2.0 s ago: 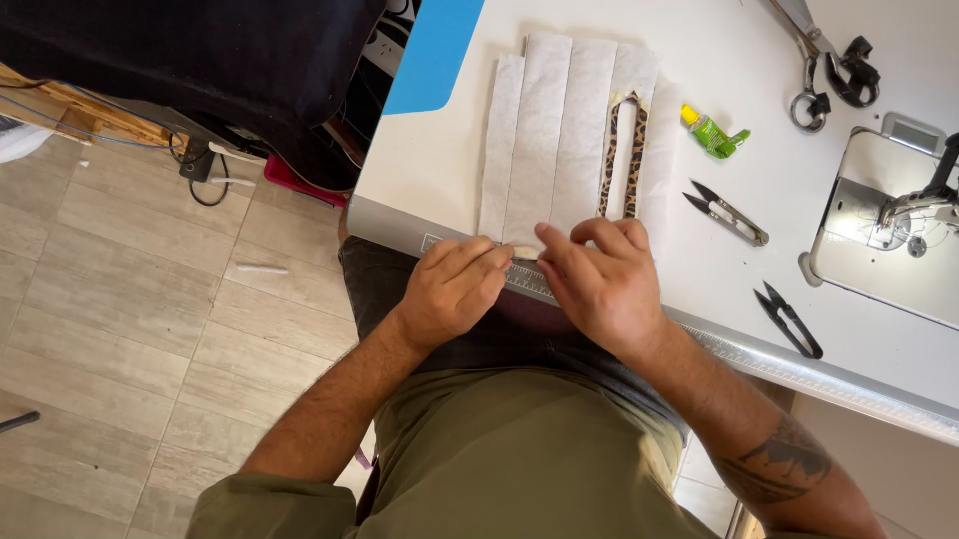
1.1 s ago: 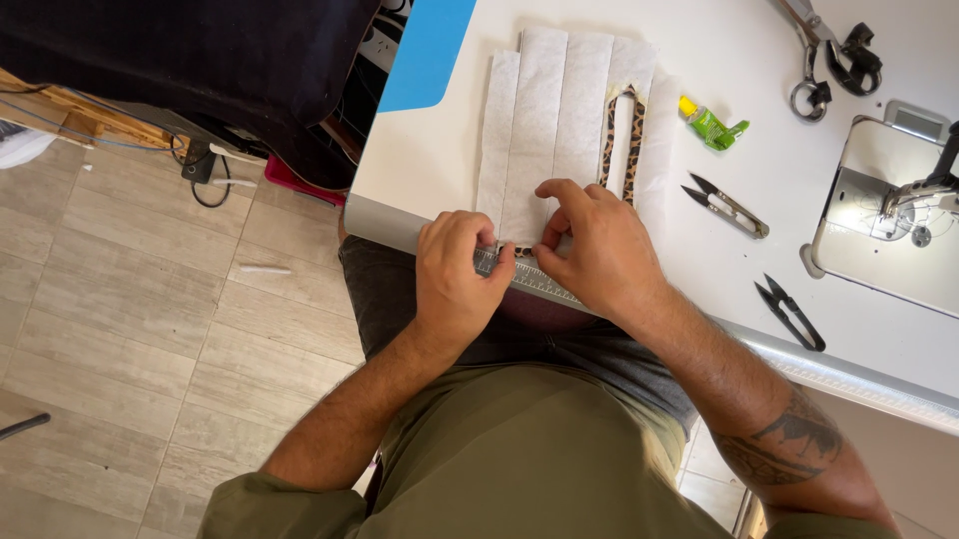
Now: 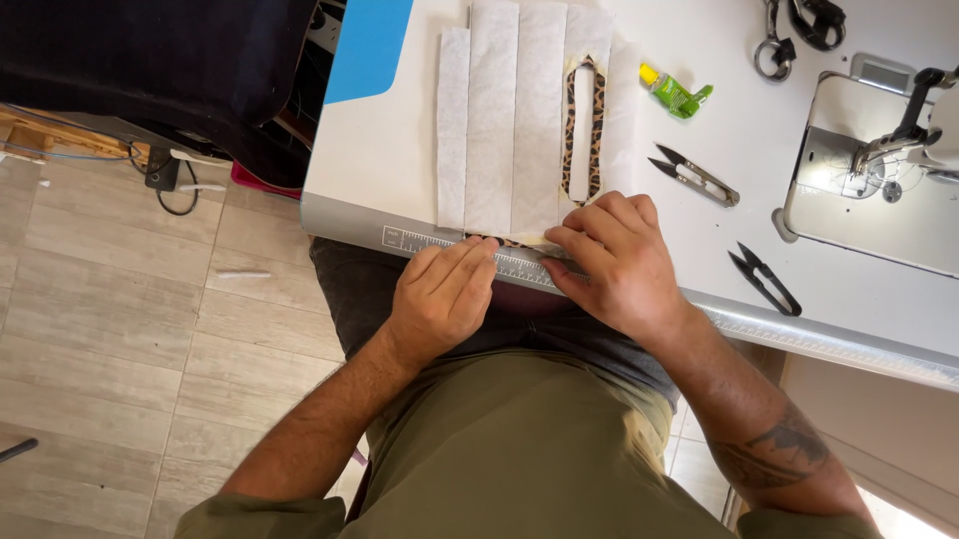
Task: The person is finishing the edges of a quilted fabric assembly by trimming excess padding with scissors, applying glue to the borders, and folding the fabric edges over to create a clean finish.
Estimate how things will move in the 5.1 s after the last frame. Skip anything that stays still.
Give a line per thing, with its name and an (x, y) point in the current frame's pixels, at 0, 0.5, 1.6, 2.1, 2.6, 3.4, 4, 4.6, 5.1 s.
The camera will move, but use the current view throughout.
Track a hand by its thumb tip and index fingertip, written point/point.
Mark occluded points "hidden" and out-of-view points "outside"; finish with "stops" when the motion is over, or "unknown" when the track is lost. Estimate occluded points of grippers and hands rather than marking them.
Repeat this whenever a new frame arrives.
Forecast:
white quilted fabric panel with leopard trim: (533, 126) (535, 126) (538, 129) (544, 130) (549, 135) (555, 133) stops
left hand: (486, 265)/(499, 259) (492, 269)/(504, 258) (509, 279)/(531, 241) (510, 279)/(531, 241) (510, 277)/(532, 241) (513, 271)/(517, 238) (547, 346)/(571, 209) (509, 445)/(571, 220) (475, 412)/(518, 156)
right hand: (548, 250)/(549, 238) (547, 237)/(561, 254) (587, 252)/(589, 247) (593, 238)/(598, 246) (596, 240)/(611, 245) (708, 312)/(679, 325) (554, 460)/(524, 323) (562, 466)/(541, 326) (536, 455)/(520, 268)

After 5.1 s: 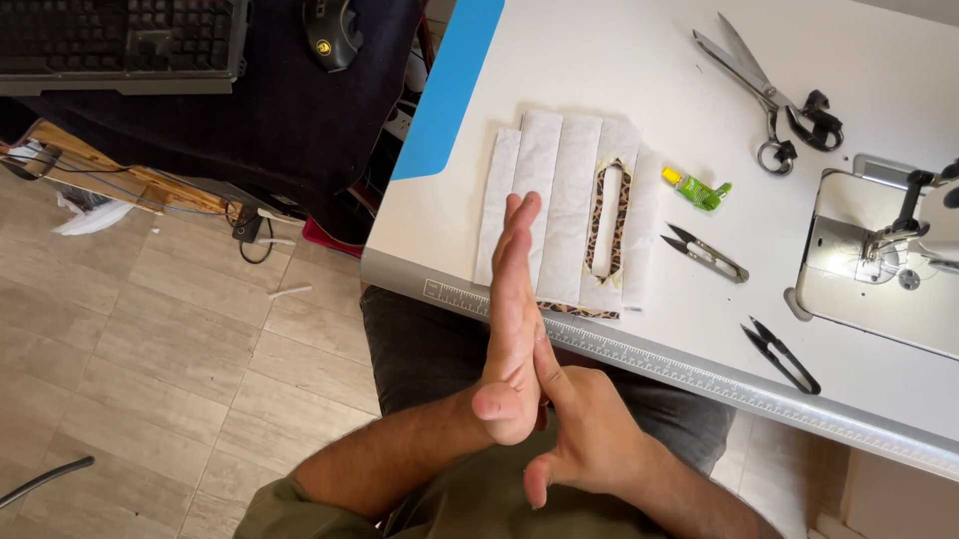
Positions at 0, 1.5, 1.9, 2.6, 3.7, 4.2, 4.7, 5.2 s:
white quilted fabric panel with leopard trim: (569, 213) (573, 211) (574, 209) (573, 209) (573, 209) (576, 213) (537, 235) (534, 237)
large metal tailor's scissors: (773, 97) (773, 97) (773, 97) (773, 97) (773, 97) (773, 97) (773, 97) (818, 103)
left hand: (474, 411)/(520, 230) (580, 340)/(590, 331) (570, 336)/(586, 321) (541, 329)/(556, 323) (515, 330)/(526, 334) (557, 217)/(567, 208) (497, 216)/(526, 192) (503, 330)/(487, 309)
right hand: (539, 496)/(537, 325) (580, 366)/(584, 347) (582, 350)/(587, 327) (597, 396)/(603, 393) (658, 417)/(656, 419) (691, 415)/(685, 415) (789, 167)/(839, 125) (773, 152)/(808, 159)

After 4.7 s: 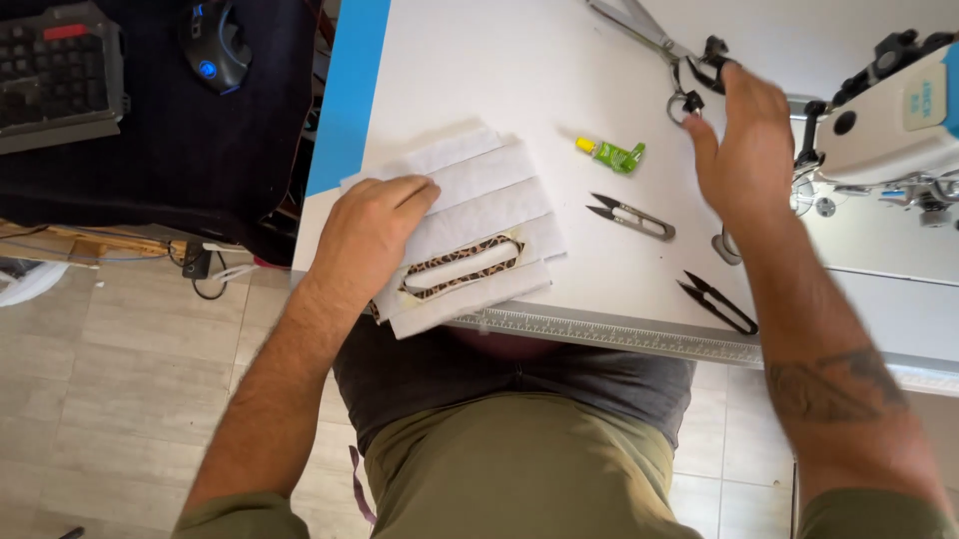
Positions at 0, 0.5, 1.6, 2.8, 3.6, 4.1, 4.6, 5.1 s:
white quilted fabric panel with leopard trim: (454, 228) (438, 233) (422, 212) (446, 218) (448, 208) (445, 210) (441, 222) (428, 230)
large metal tailor's scissors: (674, 54) (674, 54) (677, 284) (637, 331) (671, 307) (667, 318) (662, 320) (651, 325)
left hand: (413, 214)/(436, 185) (428, 331)/(412, 313) (457, 277)/(461, 276) (464, 281)/(478, 281) (488, 269)/(531, 246) (483, 271)/(552, 242) (451, 274)/(450, 290) (411, 282)/(417, 293)
right hand: (692, 116)/(729, 67) (678, 102)/(712, 104) (682, 378)/(656, 298) (622, 397)/(625, 346) (672, 358)/(690, 298) (665, 368)/(682, 310) (663, 373)/(680, 310) (657, 380)/(669, 320)

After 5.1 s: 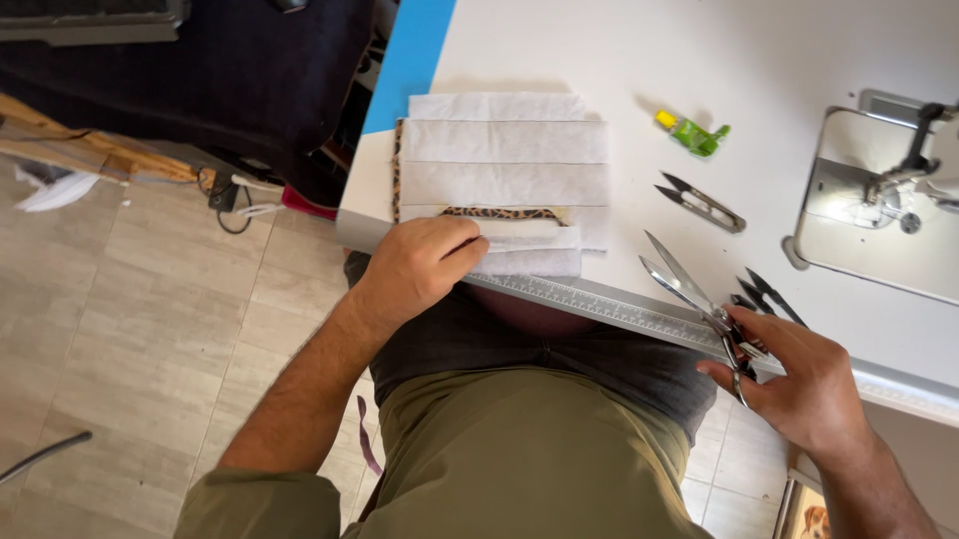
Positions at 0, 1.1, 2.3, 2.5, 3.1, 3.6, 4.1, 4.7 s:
white quilted fabric panel with leopard trim: (502, 180) (506, 175) (504, 176) (504, 176) (530, 189) (540, 190) stops
large metal tailor's scissors: (713, 314) (687, 278) (634, 269) (638, 273) (689, 287) (671, 287) (644, 282) (660, 289)
left hand: (470, 234)/(476, 245) (482, 240)/(466, 247) (479, 238)/(464, 246) (481, 238)/(463, 246) (503, 276)/(493, 262) (498, 261)/(492, 266) (495, 261)/(489, 269) (490, 276)/(481, 267)
right hand: (702, 373)/(727, 313) (726, 291)/(719, 262) (661, 262)/(657, 249) (664, 261)/(664, 255) (715, 283)/(724, 272) (720, 275)/(706, 269) (678, 268)/(666, 258) (688, 274)/(690, 271)

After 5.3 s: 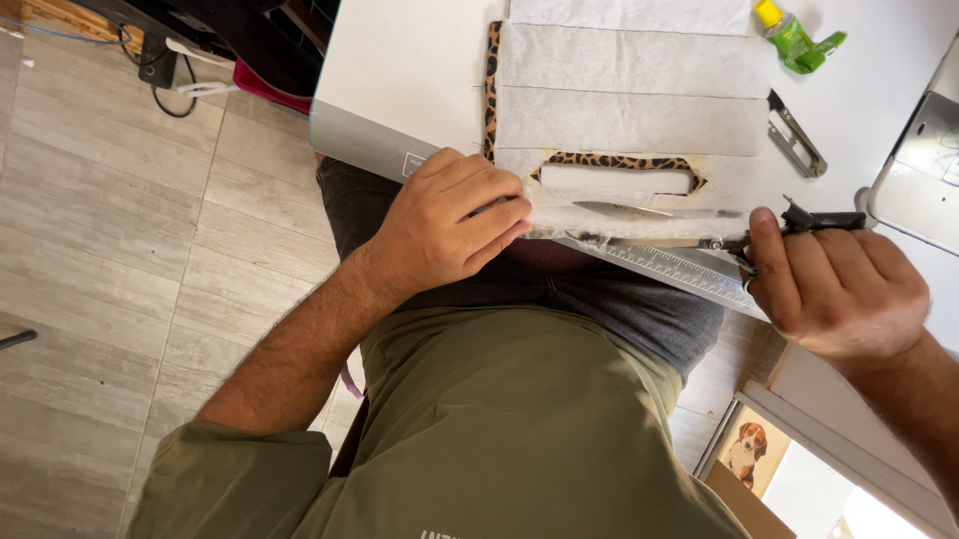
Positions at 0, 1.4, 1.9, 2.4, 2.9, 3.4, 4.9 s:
large metal tailor's scissors: (713, 244) (659, 230) (656, 233) (679, 238) (622, 228) (621, 232) (950, 327)
thin strip of white padding: hidden (599, 212) (595, 203) (594, 191) (598, 194) (593, 189) (268, 204)
left hand: (529, 209)/(516, 214) (523, 208)/(496, 223) (521, 201)/(506, 212) (514, 201)/(499, 209) (517, 201)/(503, 212) (527, 198)/(504, 210) (254, 199)/(287, 175)
right hand: (766, 234)/(756, 218) (712, 200)/(697, 196) (711, 211)/(701, 206) (726, 230)/(722, 210) (681, 204)/(659, 191) (672, 209)/(660, 203) (862, 327)/(915, 304)

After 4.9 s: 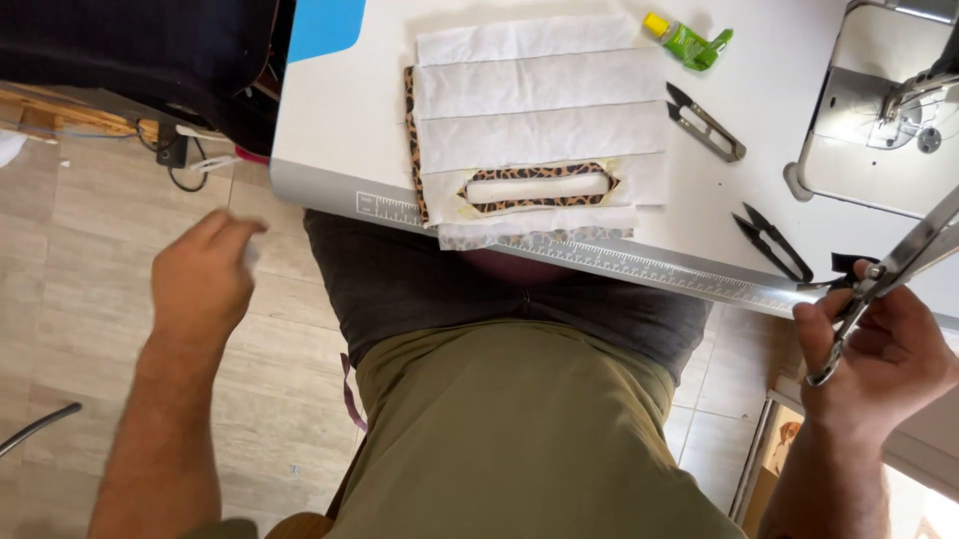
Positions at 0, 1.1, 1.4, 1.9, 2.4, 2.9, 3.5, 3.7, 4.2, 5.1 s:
white quilted fabric panel with leopard trim: (536, 132) (536, 132) (540, 121) (509, 96) (509, 92) (522, 102) (508, 120) (508, 120) (508, 120) (498, 131)
large metal tailor's scissors: (877, 281) outside outside stops
green glue tube: (691, 45) (691, 45) (691, 37) (726, 37) (763, 201) (722, 250) (620, 306) (613, 316) (717, 257) (642, 124)
yellow glue cap: (656, 24) (656, 24) (656, 13) outside (734, 194) (666, 243) (568, 293) (564, 298) (490, 184) hidden
thin strip of white padding: (250, 255) (207, 222) stops
left hand: (236, 251)/(264, 227) (265, 158)/(269, 135) (448, 125)/(457, 91) (486, 177)/(505, 159) (574, 246)/(596, 164) (606, 191)/(622, 180) (586, 322)/(578, 283) (565, 298)/(560, 304) (542, 170)/(563, 172) (602, 185)/(611, 109)
right hand: (805, 295)/(854, 266) (790, 24)/(824, 7) (678, 42)/(717, 3) (689, 48)/(722, 22) (722, 223)/(750, 181) (695, 249)/(706, 225) (598, 317)/(595, 281) (594, 327)/(595, 295) (694, 255)/(692, 229) (628, 119)/(622, 118)

